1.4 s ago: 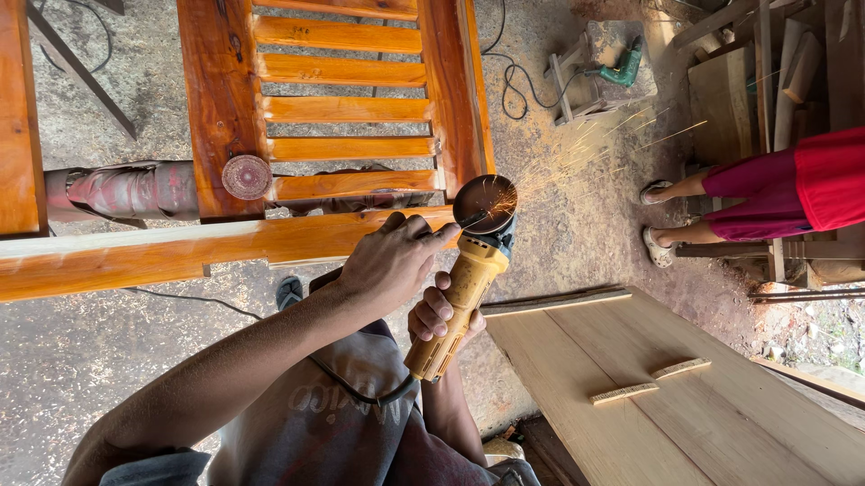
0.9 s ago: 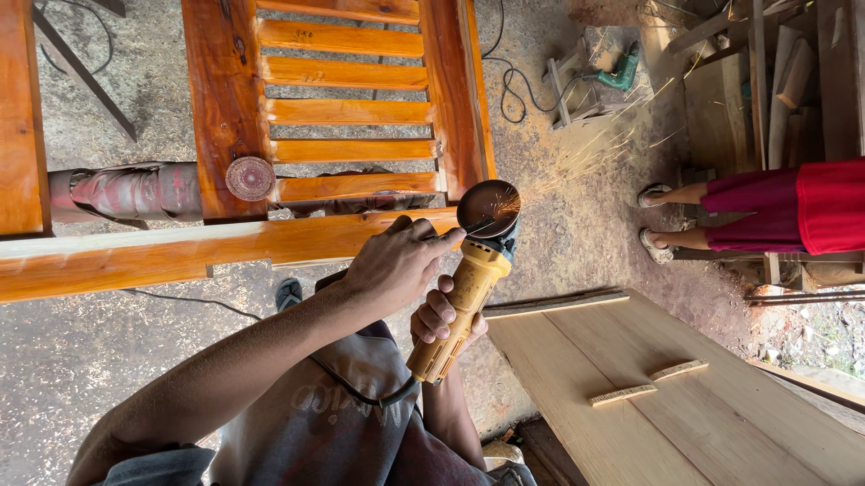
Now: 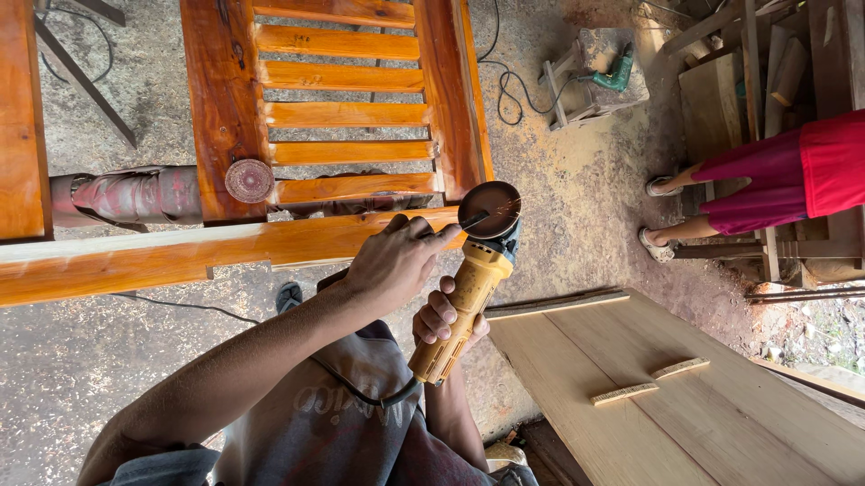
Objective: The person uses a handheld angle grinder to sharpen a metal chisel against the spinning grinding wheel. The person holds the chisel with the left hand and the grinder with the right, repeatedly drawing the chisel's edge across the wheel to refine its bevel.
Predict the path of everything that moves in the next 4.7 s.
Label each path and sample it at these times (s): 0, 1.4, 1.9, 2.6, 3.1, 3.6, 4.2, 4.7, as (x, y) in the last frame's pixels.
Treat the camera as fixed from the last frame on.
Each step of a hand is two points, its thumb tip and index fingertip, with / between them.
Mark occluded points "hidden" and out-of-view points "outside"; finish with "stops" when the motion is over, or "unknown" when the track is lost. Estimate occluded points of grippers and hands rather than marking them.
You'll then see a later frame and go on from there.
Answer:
metal chisel with dark handle: (404, 251) (384, 256) (359, 236) (411, 258) (421, 265) stops
left hand: (436, 257)/(454, 223) (407, 274)/(410, 262) (379, 241)/(374, 199) (425, 270)/(442, 242) (441, 274)/(455, 247) (444, 273)/(456, 244) (446, 270)/(458, 242) (452, 272)/(462, 244)

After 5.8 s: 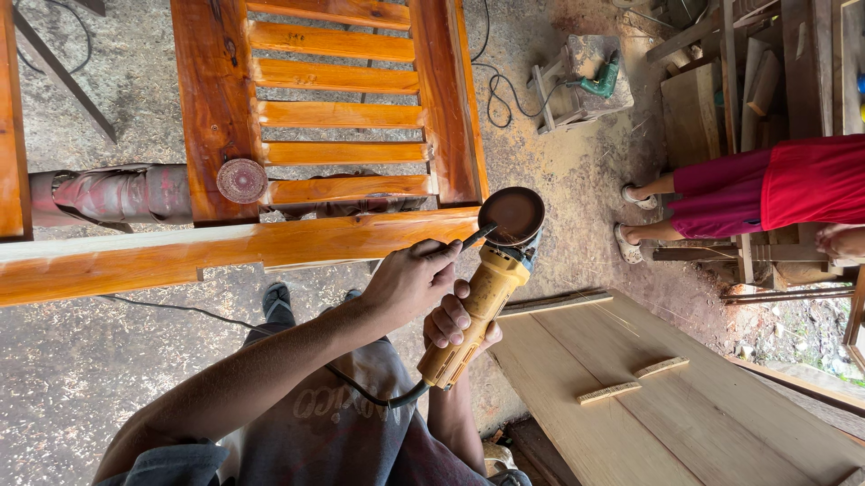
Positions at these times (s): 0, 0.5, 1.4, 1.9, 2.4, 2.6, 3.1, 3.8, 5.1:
yellow angle grinder: (487, 288) (488, 284) (505, 293) stops
metal chisel with dark handle: (427, 267) (436, 268) (450, 258) (454, 262) (459, 266) (441, 283) (431, 293) (449, 261) (451, 256)
left hand: (450, 269)/(458, 244) (461, 271)/(468, 244) (483, 267)/(497, 245) (488, 268)/(498, 245) (485, 267)/(497, 243) (464, 277)/(482, 264) (446, 277)/(470, 265) (482, 270)/(496, 247) (484, 267)/(498, 244)
right hand: (494, 327)/(466, 290) (497, 322)/(468, 290) (512, 332)/(487, 298) stops

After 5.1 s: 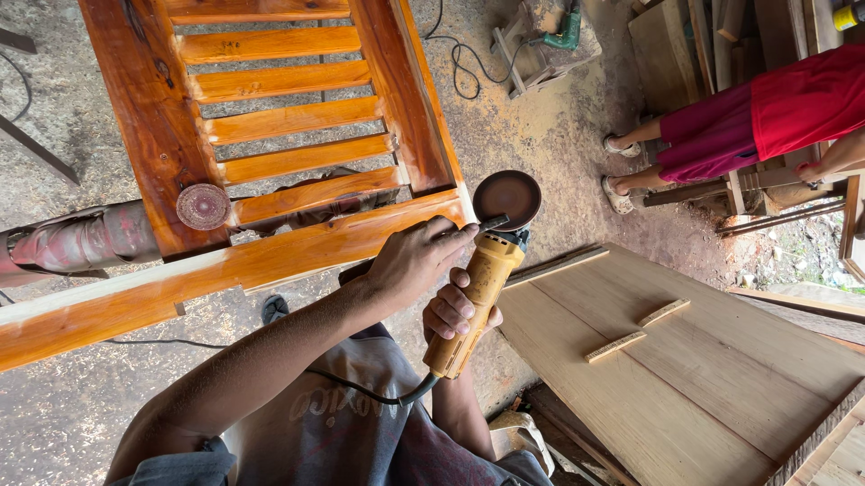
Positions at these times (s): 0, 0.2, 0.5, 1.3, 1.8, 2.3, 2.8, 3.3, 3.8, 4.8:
metal chisel with dark handle: (423, 250) (423, 251) (422, 250) (421, 273) (425, 266) (418, 246) (419, 251) (420, 253) (419, 252) (367, 266)
left hand: (459, 254)/(469, 229) (454, 257)/(471, 229) (455, 255)/(471, 228) (443, 256)/(460, 243) (448, 254)/(461, 229) (454, 246)/(466, 224) (456, 252)/(467, 229) (456, 255)/(469, 230) (457, 255)/(470, 228) (385, 253)/(391, 206)

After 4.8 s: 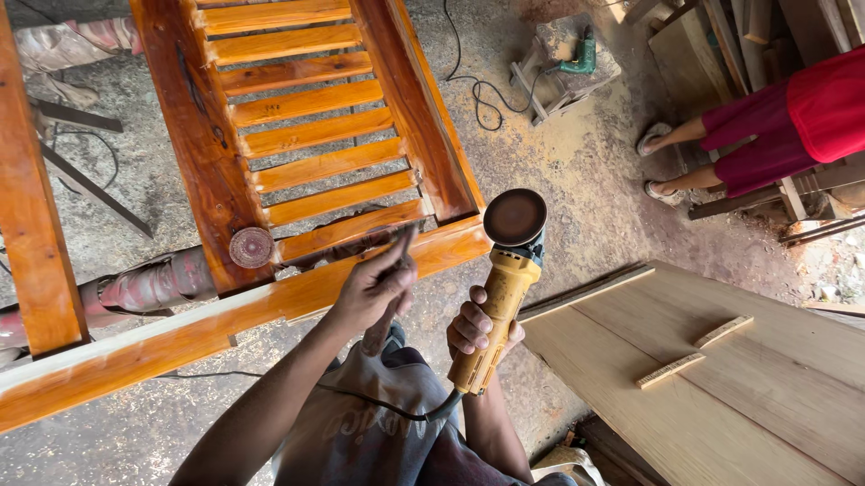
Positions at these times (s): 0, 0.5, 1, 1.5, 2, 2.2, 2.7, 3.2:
metal chisel with dark handle: (391, 289) (406, 299) (410, 285) (435, 273) (438, 275) (440, 273) (439, 273) (430, 276)
left hand: (407, 277)/(411, 233) (410, 292)/(431, 267) (437, 295)/(443, 276) (467, 271)/(474, 249) (471, 277)/(483, 250) (470, 277)/(484, 249) (466, 278)/(484, 250) (458, 281)/(472, 254)

